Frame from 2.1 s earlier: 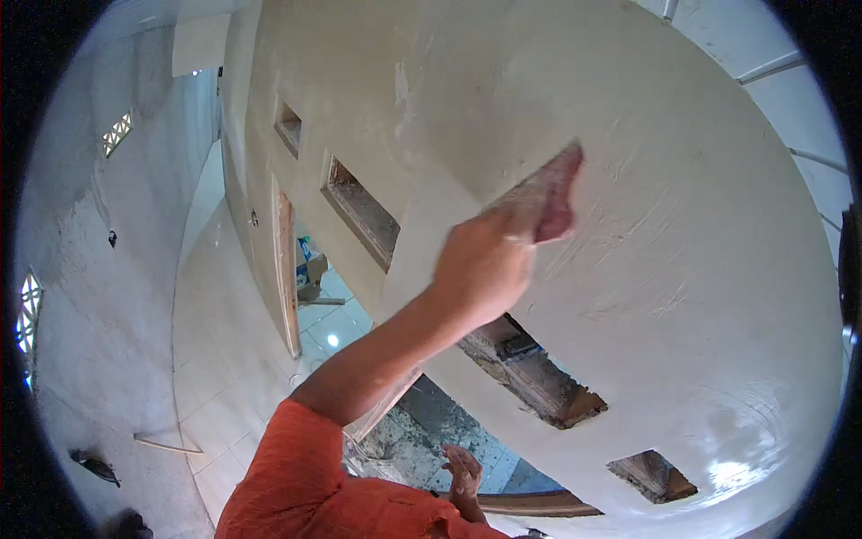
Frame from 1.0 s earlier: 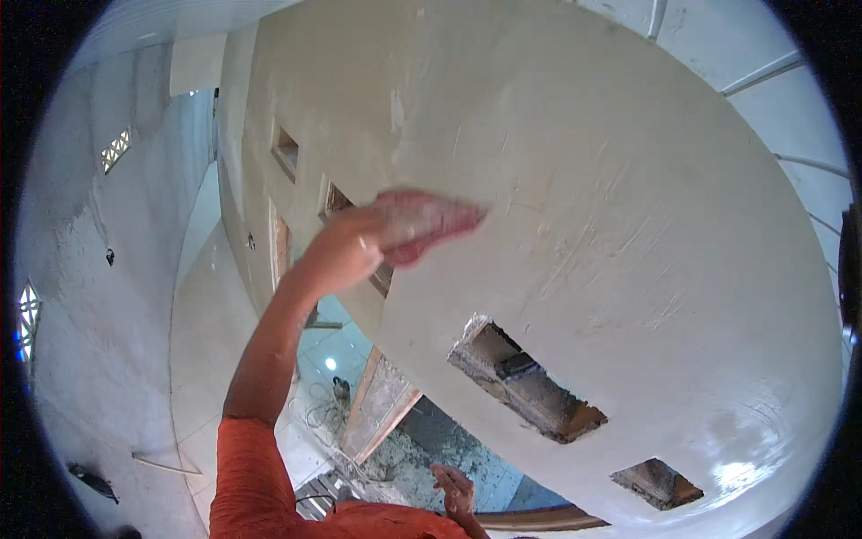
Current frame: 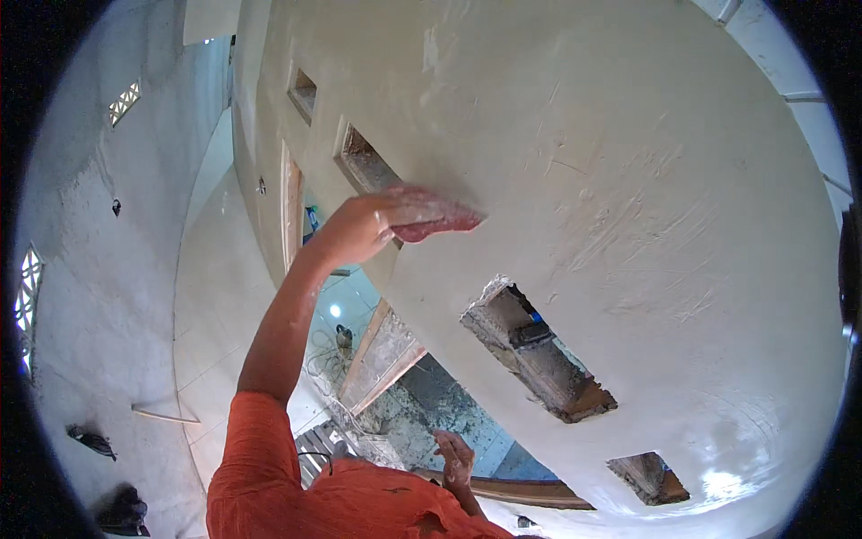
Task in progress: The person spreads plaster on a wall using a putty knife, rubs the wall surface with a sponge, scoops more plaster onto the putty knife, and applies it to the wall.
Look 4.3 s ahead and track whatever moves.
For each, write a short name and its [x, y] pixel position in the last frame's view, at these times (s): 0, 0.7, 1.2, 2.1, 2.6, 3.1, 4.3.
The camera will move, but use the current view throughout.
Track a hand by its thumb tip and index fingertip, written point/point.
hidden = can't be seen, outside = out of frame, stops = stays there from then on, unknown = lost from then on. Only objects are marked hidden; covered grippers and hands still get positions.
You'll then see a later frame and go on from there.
red plastic putty knife: [438, 218] [436, 114] [415, 113] [494, 173] [441, 146] [454, 186] [353, 106]
left hand: [396, 221]/[430, 201] [442, 126]/[432, 129] [415, 132]/[417, 117] [479, 211]/[477, 199] [442, 173]/[435, 169] [444, 235]/[458, 186] [357, 113]/[356, 100]
right hand: [442, 438]/[436, 432] [458, 443]/[453, 437] [452, 439]/[449, 431] [449, 437]/[444, 432] [444, 434]/[440, 428] [444, 436]/[439, 430] [470, 445]/[463, 439]

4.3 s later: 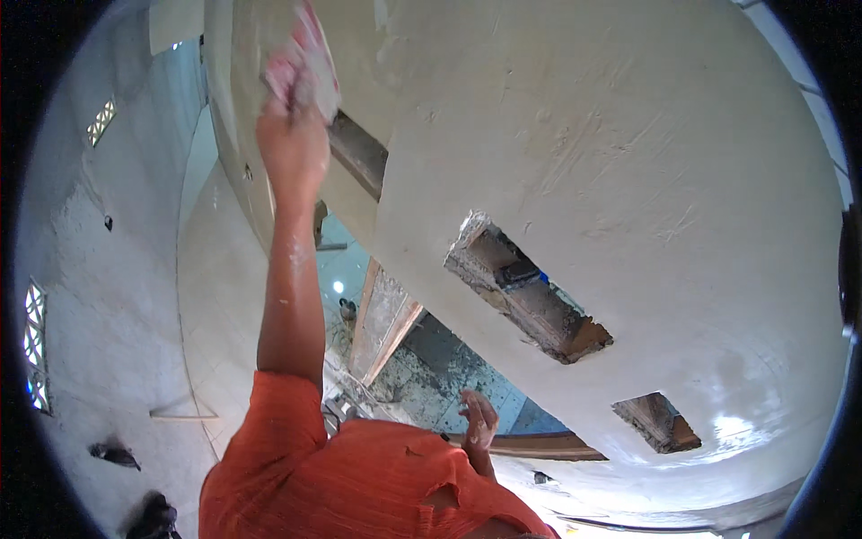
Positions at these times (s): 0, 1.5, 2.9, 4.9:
red plastic putty knife: [307, 67] [572, 328] [436, 397] [441, 465]
left hand: [310, 72]/[311, 63] [521, 332]/[541, 303] [429, 383]/[426, 390] [448, 462]/[439, 459]
right hand: [470, 396]/[463, 390] [492, 417]/[483, 409] [486, 432]/[476, 428] [481, 518]/[473, 517]

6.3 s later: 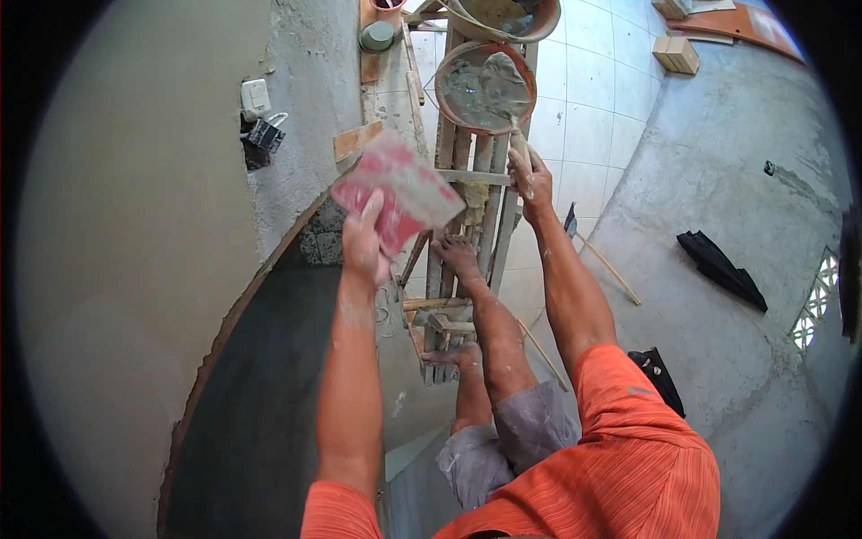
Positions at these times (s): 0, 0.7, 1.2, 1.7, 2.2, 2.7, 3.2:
red plastic putty knife: [397, 193] [449, 95] [351, 258] outside outside outside outside
metal trowel with wooden handle: [513, 116] [553, 152] [460, 129] hidden hidden hidden hidden
left hand: [381, 193]/[389, 178] [412, 88]/[431, 71] [309, 282]/[319, 227] outside outside outside outside
right hand: [511, 151]/[514, 141] [541, 194]/[564, 178] [456, 181]/[485, 163] [498, 262]/[484, 250] [334, 346]/[325, 328] [364, 425]/[348, 410] [383, 339]/[371, 323]

